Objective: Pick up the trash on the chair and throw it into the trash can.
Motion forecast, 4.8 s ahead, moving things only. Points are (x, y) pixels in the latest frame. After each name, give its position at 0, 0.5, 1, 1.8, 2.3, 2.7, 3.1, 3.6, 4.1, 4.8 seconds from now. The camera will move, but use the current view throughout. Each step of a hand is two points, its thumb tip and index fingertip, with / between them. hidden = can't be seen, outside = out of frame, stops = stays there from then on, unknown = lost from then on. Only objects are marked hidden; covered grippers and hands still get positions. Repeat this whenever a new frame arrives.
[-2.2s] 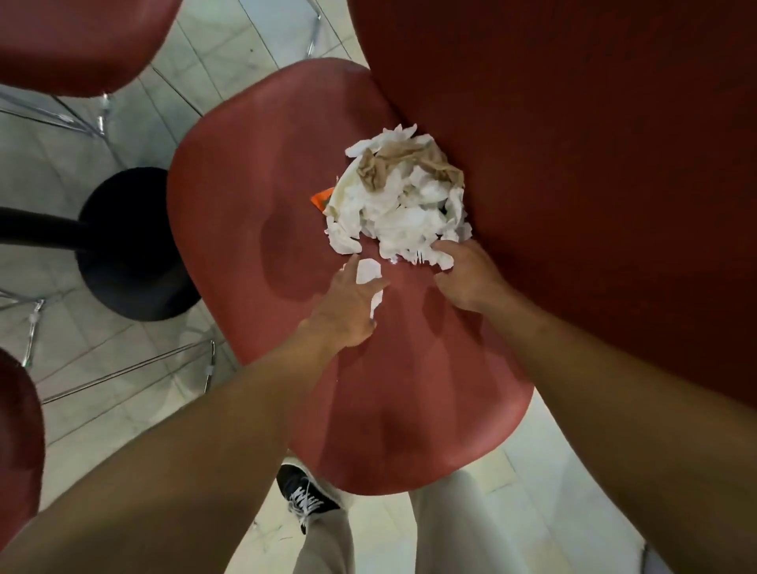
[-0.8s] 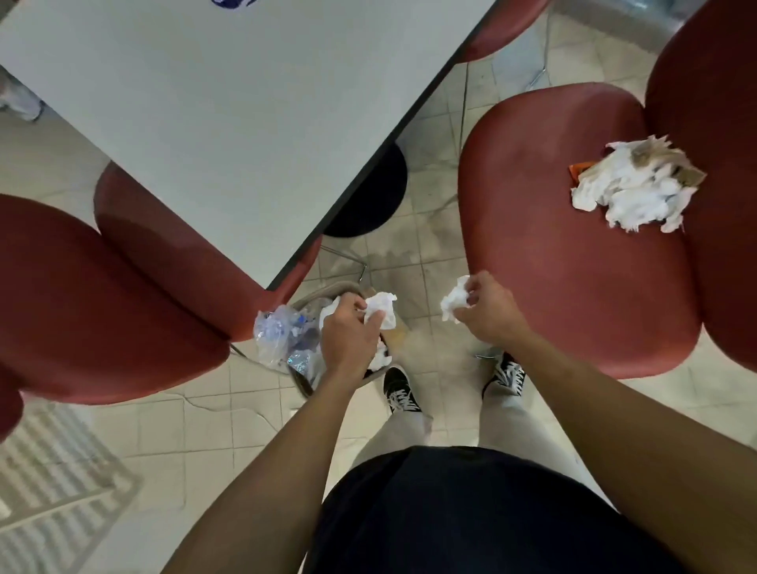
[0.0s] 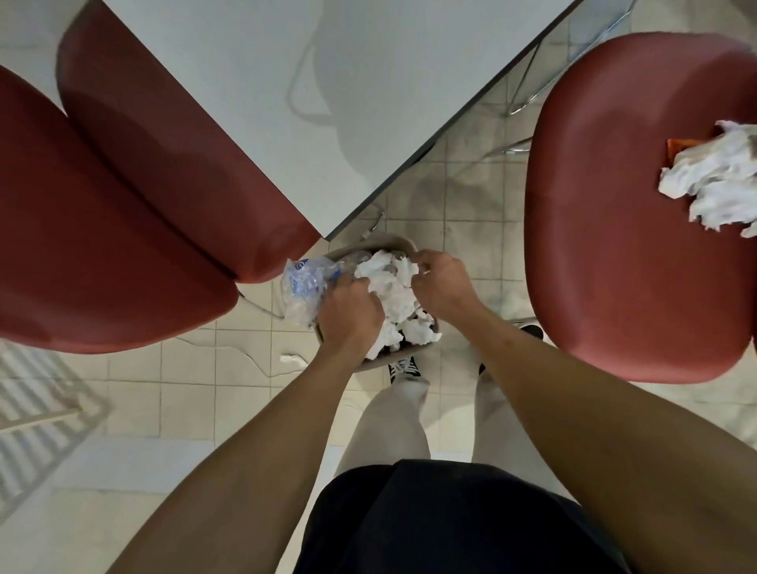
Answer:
brown napkin with white tissue: outside outside outside outside outside outside (672, 181) (430, 271) (361, 286) (365, 293)
crumpled white tissue: hidden hidden hidden outside outside outside (717, 219) (504, 264) (398, 292) (403, 275)
left hand: (369, 292)/(365, 284) (439, 251)/(440, 250) (650, 206)/(644, 201) outside outside outside (643, 205)/(654, 193) (418, 311)/(419, 285) (379, 338)/(369, 308) (381, 329)/(378, 308)
right hand: (423, 276)/(411, 255) (487, 253)/(481, 231) (715, 224)/(705, 204) outside/(756, 193) outside outside (727, 233)/(713, 212) (512, 274)/(503, 256) (409, 304)/(392, 296) (428, 287)/(406, 282)

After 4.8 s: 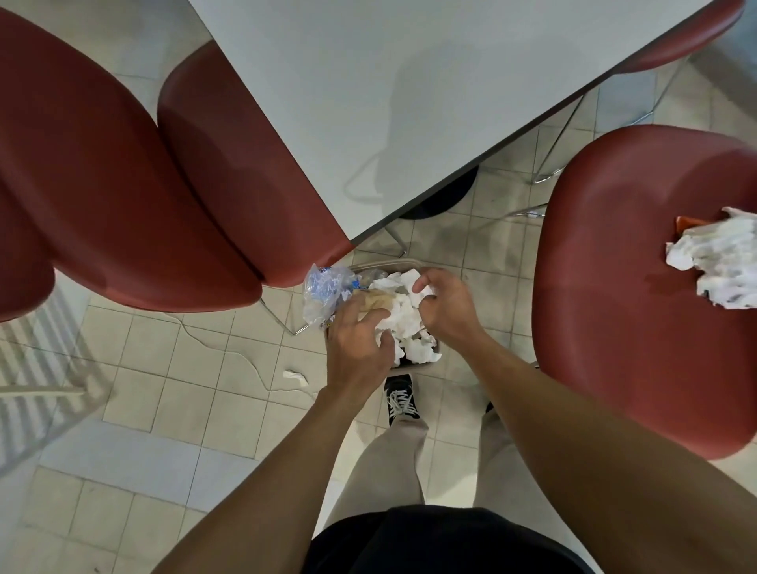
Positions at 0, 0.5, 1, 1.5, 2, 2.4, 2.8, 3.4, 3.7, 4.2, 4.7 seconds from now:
long white tissue: hidden hidden hidden outside (715, 279) (725, 275) (738, 283) (557, 308) (409, 327) (377, 335) (369, 330)
white tissue wad: hidden hidden hidden outside (745, 274) outside outside (614, 287) (483, 293) (400, 286) (392, 280)
left hand: (386, 334)/(386, 316) (456, 314)/(454, 295) (622, 290)/(625, 270) outside (724, 262)/(727, 259) (727, 251)/(737, 257) (738, 260)/(752, 259) (544, 278)/(566, 272) (395, 303)/(407, 293) (358, 338)/(369, 326) (356, 330)/(365, 317)
right hand: (435, 303)/(415, 294) (497, 295)/(484, 284) (658, 304)/(649, 285) outside (755, 277)/(751, 264) outside outside (641, 299)/(634, 284) (509, 298)/(505, 287) (429, 294)/(420, 285) (413, 298)/(404, 288)

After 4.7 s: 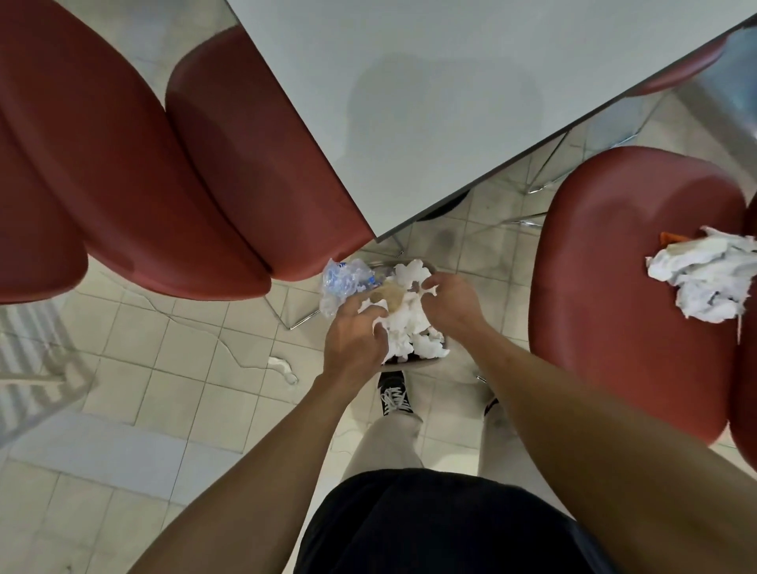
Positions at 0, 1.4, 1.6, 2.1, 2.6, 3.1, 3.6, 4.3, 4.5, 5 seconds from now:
small white tissue piece: (659, 267) (659, 267) (659, 267) (662, 267) (663, 291) (689, 287) (534, 287) (380, 308) (382, 302) (394, 302)
torn white tissue strip: hidden (742, 307) (742, 307) (713, 309) (723, 321) (755, 318) (637, 295) (436, 313) (423, 326) (420, 329)
left hand: (376, 324)/(385, 312) (722, 282)/(737, 271) (731, 273)/(741, 261) (676, 276)/(669, 246) (675, 290)/(666, 284) (699, 288)/(695, 283) (537, 289)/(532, 285) (383, 306)/(370, 302) (389, 299)/(373, 294) (396, 299)/(387, 294)
right hand: (431, 295)/(421, 286) outside/(756, 304) outside (713, 311)/(738, 291) (742, 336)/(738, 323) outside (651, 306)/(653, 296) (451, 335)/(443, 319) (429, 349)/(422, 329) (434, 344)/(418, 331)

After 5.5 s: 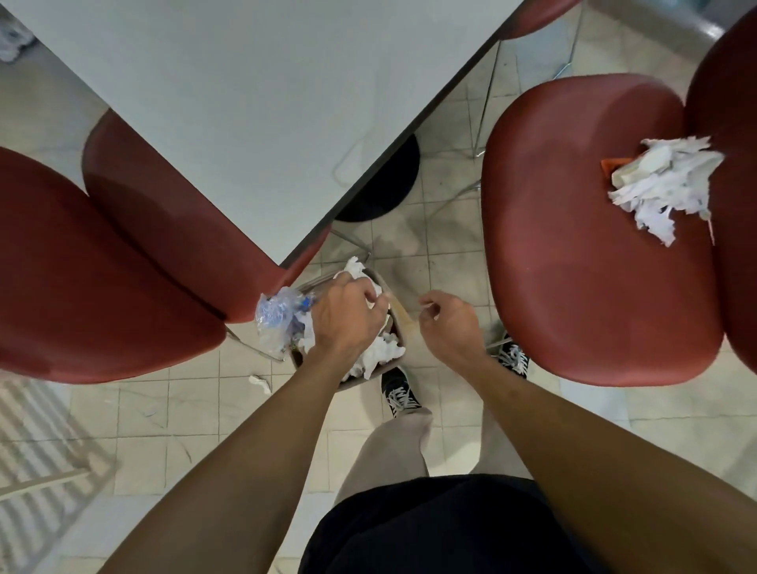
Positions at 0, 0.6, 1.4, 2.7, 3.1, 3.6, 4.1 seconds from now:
narrow white tissue scrap: hidden hidden (666, 175) (614, 219) (572, 234) (380, 301) (311, 336)
ragged white tissue scrap: (656, 222) (656, 222) (656, 222) (639, 227) (617, 236) (433, 271) (339, 293)
left hand: (385, 289)/(375, 300) (586, 243)/(567, 248) (660, 202)/(672, 182) (621, 235)/(624, 216) (583, 252)/(583, 234) (373, 302)/(384, 282) (316, 344)/(312, 348)
right hand: (430, 309)/(418, 302) (616, 266)/(603, 251) (684, 229)/(687, 205) (657, 250)/(641, 250) (636, 260)/(624, 256) (453, 294)/(443, 291) (360, 311)/(347, 309)

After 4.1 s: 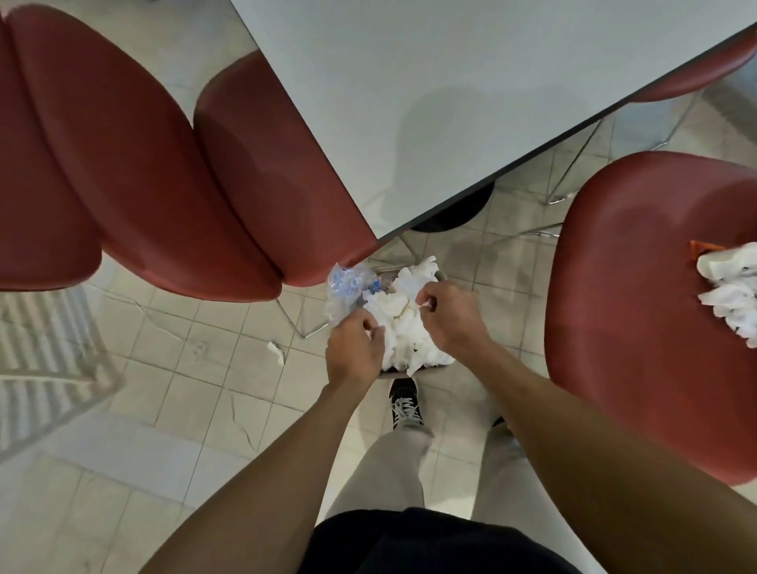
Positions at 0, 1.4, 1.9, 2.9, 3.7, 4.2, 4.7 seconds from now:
small crumpled white tissue: hidden hidden outside (746, 303) (651, 285) (410, 309) (377, 329)
twisted white tissue: hidden hidden outside outside (703, 277) (477, 287) (410, 327)
left hand: (379, 326)/(375, 328) (614, 278)/(618, 265) outside (737, 303)/(734, 302) (646, 287)/(644, 281) (411, 308)/(410, 301) (374, 338)/(371, 320)
right hand: (431, 308)/(418, 303) (659, 293)/(658, 258) outside outside (725, 304)/(717, 289) (500, 305)/(495, 297) (404, 345)/(406, 314)

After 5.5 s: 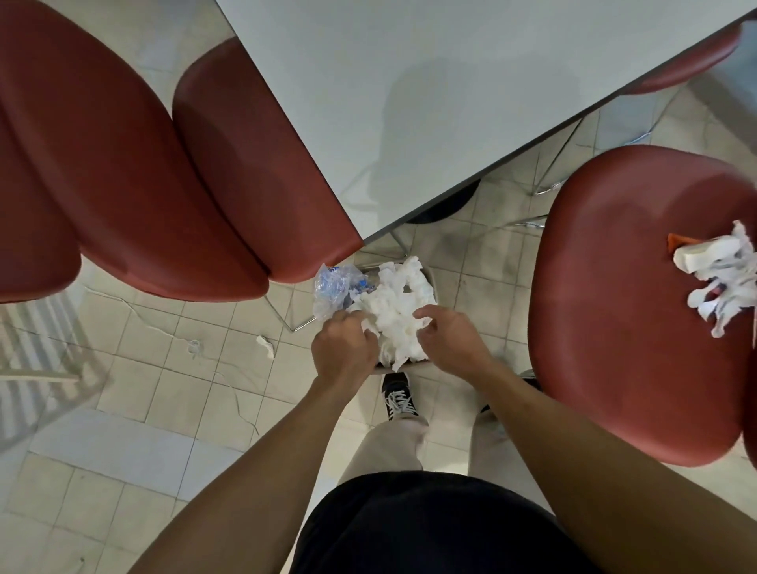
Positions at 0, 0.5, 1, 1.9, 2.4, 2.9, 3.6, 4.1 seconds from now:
cream napkin with orange wrapper: (705, 254) (705, 254) (705, 254) (722, 249) (728, 259) (739, 267) (489, 293) (371, 307)
thin white napkin: (733, 297) (733, 297) (733, 297) (719, 290) (726, 300) (727, 309) (544, 327) (411, 315)
left hand: (366, 330)/(362, 313) (483, 300)/(483, 287) (675, 281)/(669, 268) (724, 261)/(706, 243) (719, 265)/(702, 264) (723, 276)/(714, 282) (481, 301)/(473, 308) (367, 311)/(352, 299)
right hand: (426, 331)/(413, 316) (529, 324)/(514, 305) (713, 314)/(699, 295) (738, 286)/(744, 277) outside/(756, 294) outside (575, 309)/(581, 320) (433, 302)/(442, 303)

